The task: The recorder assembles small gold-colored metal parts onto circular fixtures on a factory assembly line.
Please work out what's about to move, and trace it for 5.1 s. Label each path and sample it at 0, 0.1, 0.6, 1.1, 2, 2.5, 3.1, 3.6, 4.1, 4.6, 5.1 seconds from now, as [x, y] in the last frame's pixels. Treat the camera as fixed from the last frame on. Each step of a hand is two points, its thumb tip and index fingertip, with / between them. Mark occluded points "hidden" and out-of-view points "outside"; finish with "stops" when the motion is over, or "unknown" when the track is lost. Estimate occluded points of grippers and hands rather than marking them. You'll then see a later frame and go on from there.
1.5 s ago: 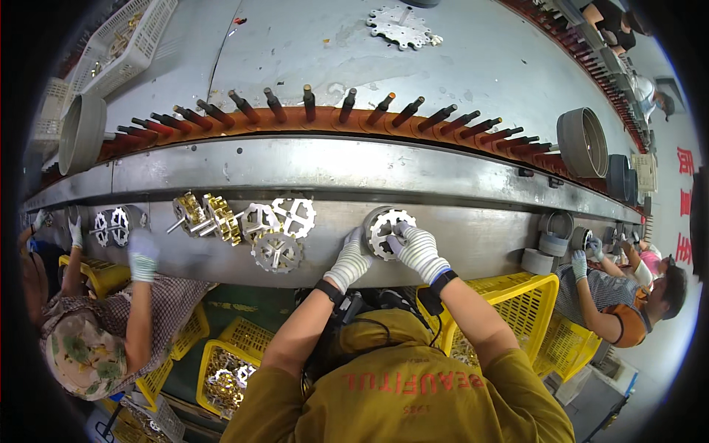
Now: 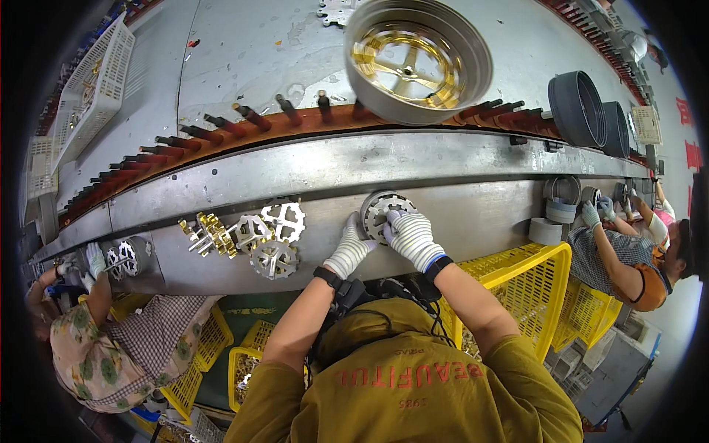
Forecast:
gray plastic ring: [387, 214] [391, 216] [387, 220] [385, 224] [594, 116] [571, 92] [494, 56] [264, 57] stops
toothed metal fixture with gold clips: [390, 218] [392, 221] [382, 227] [371, 223] [571, 106] [560, 87] [433, 39] [271, 60] stops
gray plastic ring: [545, 230] [545, 230] [545, 230] [545, 230] [545, 230] [545, 230] [545, 230] [545, 230] [500, 224] [380, 226] [368, 223]
toothed metal fixture with gold clips: [274, 258] [274, 258] [274, 258] [274, 258] [274, 258] [277, 253] [284, 259] [295, 267] [263, 256] [288, 266] [387, 240]
left hand: [377, 240]/[359, 211] [379, 241]/[359, 213] [374, 225]/[360, 210] [361, 228]/[348, 212] [303, 267]/[298, 255] [288, 264]/[282, 259] [275, 245]/[271, 237] [306, 270]/[303, 266] [270, 262]/[246, 265] [290, 267]/[283, 260] [377, 245]/[361, 226]
right hand: [388, 226]/[393, 218] [392, 228]/[397, 221] [387, 232]/[391, 225] [391, 230]/[394, 225] [571, 115]/[568, 113] [531, 106]/[530, 104] [459, 91]/[462, 75] [526, 195]/[525, 193] [494, 242]/[499, 239] [372, 262]/[369, 240] [387, 245]/[389, 234]

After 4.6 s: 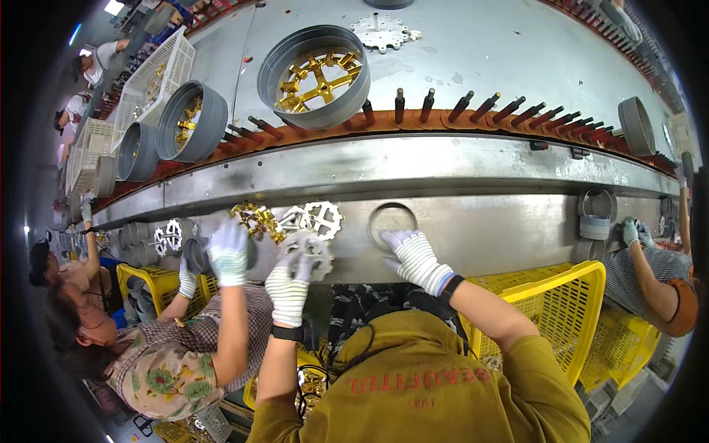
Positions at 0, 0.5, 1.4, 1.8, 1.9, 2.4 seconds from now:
toothed metal fixture with gold clips: [305, 256] [398, 240] [396, 227] stops
left hand: [308, 258]/[303, 252] [387, 245]/[378, 228] [385, 249]/[377, 214] [386, 239]/[377, 214] stops
right hand: [385, 262]/[383, 240] [401, 247]/[404, 237] [394, 231]/[405, 226] [393, 230]/[402, 226] stops

